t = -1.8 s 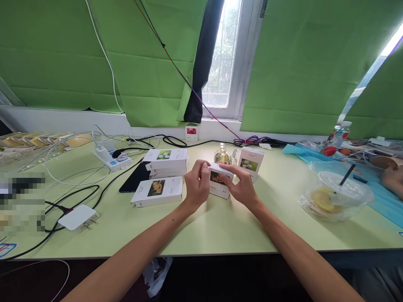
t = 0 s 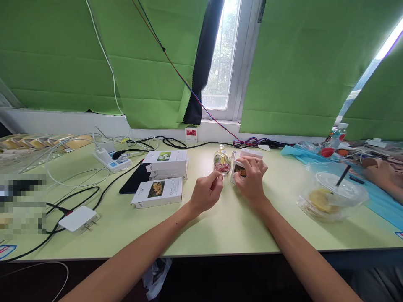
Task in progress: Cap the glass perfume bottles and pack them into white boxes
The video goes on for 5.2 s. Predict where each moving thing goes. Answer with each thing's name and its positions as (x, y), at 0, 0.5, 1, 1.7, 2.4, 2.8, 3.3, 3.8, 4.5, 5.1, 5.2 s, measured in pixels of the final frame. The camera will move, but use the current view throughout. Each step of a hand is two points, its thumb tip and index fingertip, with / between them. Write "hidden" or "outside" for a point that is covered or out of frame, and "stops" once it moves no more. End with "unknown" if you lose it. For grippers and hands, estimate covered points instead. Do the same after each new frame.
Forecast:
white box with green flower picture: (166, 158) (166, 158) (166, 158) (165, 158) (168, 159) (179, 153) (213, 151) (224, 150) (231, 148) (214, 159) (214, 167)
left hand: (220, 179)/(220, 186) (224, 185)/(224, 191) (210, 172)/(196, 153) (201, 169)/(184, 155) (204, 171)/(191, 158) (213, 174)/(203, 156) (227, 185)/(230, 170) (226, 188)/(235, 176) (226, 186)/(232, 174) (214, 169)/(204, 154) (209, 166)/(202, 153)
right hand: (242, 173)/(235, 163) (241, 172)/(232, 168) (234, 175)/(228, 170) (227, 178)/(222, 183) (226, 180)/(222, 184) (224, 178)/(220, 174) (234, 167)/(233, 158) (235, 166)/(234, 157) (230, 166)/(232, 165) (216, 177)/(221, 172) (214, 180)/(218, 173)

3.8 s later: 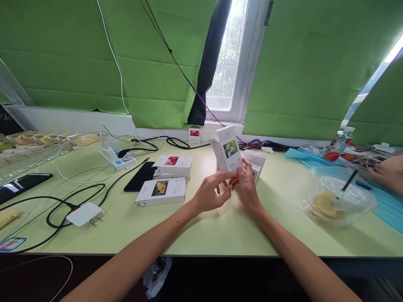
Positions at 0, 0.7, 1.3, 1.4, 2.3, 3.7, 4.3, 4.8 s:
white box with green flower picture: (229, 151) (235, 149) (218, 160) (217, 168) (216, 179) (210, 177) (208, 176) (212, 178)
left hand: (229, 188)/(238, 177) (229, 187)/(236, 176) (217, 170)/(208, 154) (213, 166)/(206, 153) (209, 164)/(209, 171) (205, 167)/(202, 162) (204, 167)/(199, 163) (207, 171)/(205, 168)
right hand: (239, 167)/(237, 158) (234, 167)/(235, 166) (220, 177)/(224, 173) (217, 181)/(221, 174) (215, 185)/(219, 179) (223, 178)/(219, 176) (225, 156)/(223, 154) (227, 160)/(225, 162)

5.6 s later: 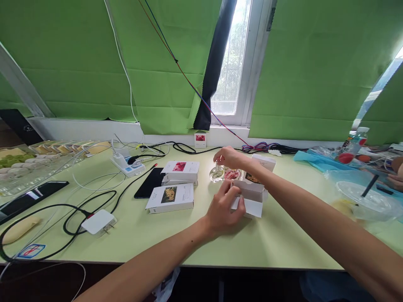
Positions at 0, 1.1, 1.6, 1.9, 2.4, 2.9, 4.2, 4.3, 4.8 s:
white box with green flower picture: (248, 201) (242, 203) (240, 206) (237, 205) (230, 195) (221, 187) (220, 200) stops
round glass perfume bottle with silver cap: (217, 174) (212, 178) (214, 181) (218, 179) (227, 176) (236, 173) stops
left hand: (239, 198)/(242, 197) (232, 193)/(235, 193) (230, 191)/(233, 193) (229, 187)/(231, 190) (218, 172)/(222, 176) (208, 168)/(214, 170) (218, 172)/(225, 176) stops
right hand: (219, 162)/(215, 163) (219, 180)/(208, 170) (220, 186)/(214, 173) (226, 184)/(219, 176) (223, 183)/(219, 176) (230, 177)/(233, 161) (232, 170)/(243, 155) (232, 170)/(243, 156) (232, 169)/(240, 159)

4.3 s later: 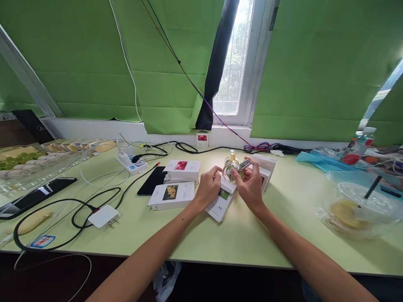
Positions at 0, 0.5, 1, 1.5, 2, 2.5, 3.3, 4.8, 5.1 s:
white box with green flower picture: (220, 200) (222, 200) (222, 199) (222, 199) (224, 198) (227, 193) stops
left hand: (219, 172)/(225, 175) (220, 171)/(225, 176) (218, 170)/(221, 175) (218, 168)/(222, 176) (226, 174)/(225, 169) (238, 195)/(233, 169) (235, 200)/(229, 175) stops
right hand: (232, 169)/(243, 155) (233, 169)/(240, 159) (231, 169)/(239, 159) (230, 170)/(239, 160) (232, 169)/(241, 159) (237, 168)/(247, 158) (236, 170)/(246, 163) (239, 168)/(238, 170) (238, 168)/(237, 170)

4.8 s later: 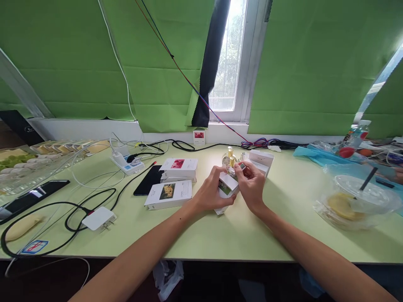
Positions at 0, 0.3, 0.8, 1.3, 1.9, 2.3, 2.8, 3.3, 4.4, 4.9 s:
right hand: (236, 165)/(236, 167) (236, 165)/(234, 167) (233, 166)/(233, 168) (233, 167)/(230, 170) (231, 167)/(229, 171) (230, 168)/(227, 172) (229, 169)/(226, 172) (230, 168)/(226, 172) (229, 170)/(224, 173) (228, 170)/(224, 175)

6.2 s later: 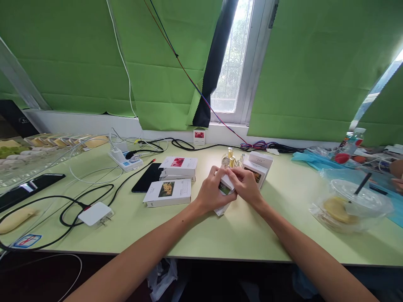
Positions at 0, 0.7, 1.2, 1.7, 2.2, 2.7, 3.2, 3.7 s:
white box with green flower picture: (224, 190) (225, 187) (223, 183) (223, 180) (225, 180) stops
left hand: (232, 192)/(230, 175) (234, 189)/(227, 175) (234, 182)/(222, 171) (235, 182)/(219, 171) (229, 180)/(220, 174) (227, 180)/(222, 173) (224, 172)/(222, 170) (215, 168)/(224, 175)
right hand: (227, 171)/(223, 176) (233, 168)/(230, 168) (235, 168)/(232, 163) (236, 167)/(233, 162) (236, 166)/(232, 163) (237, 164)/(233, 163) (243, 165)/(234, 162) (237, 165)/(231, 166)

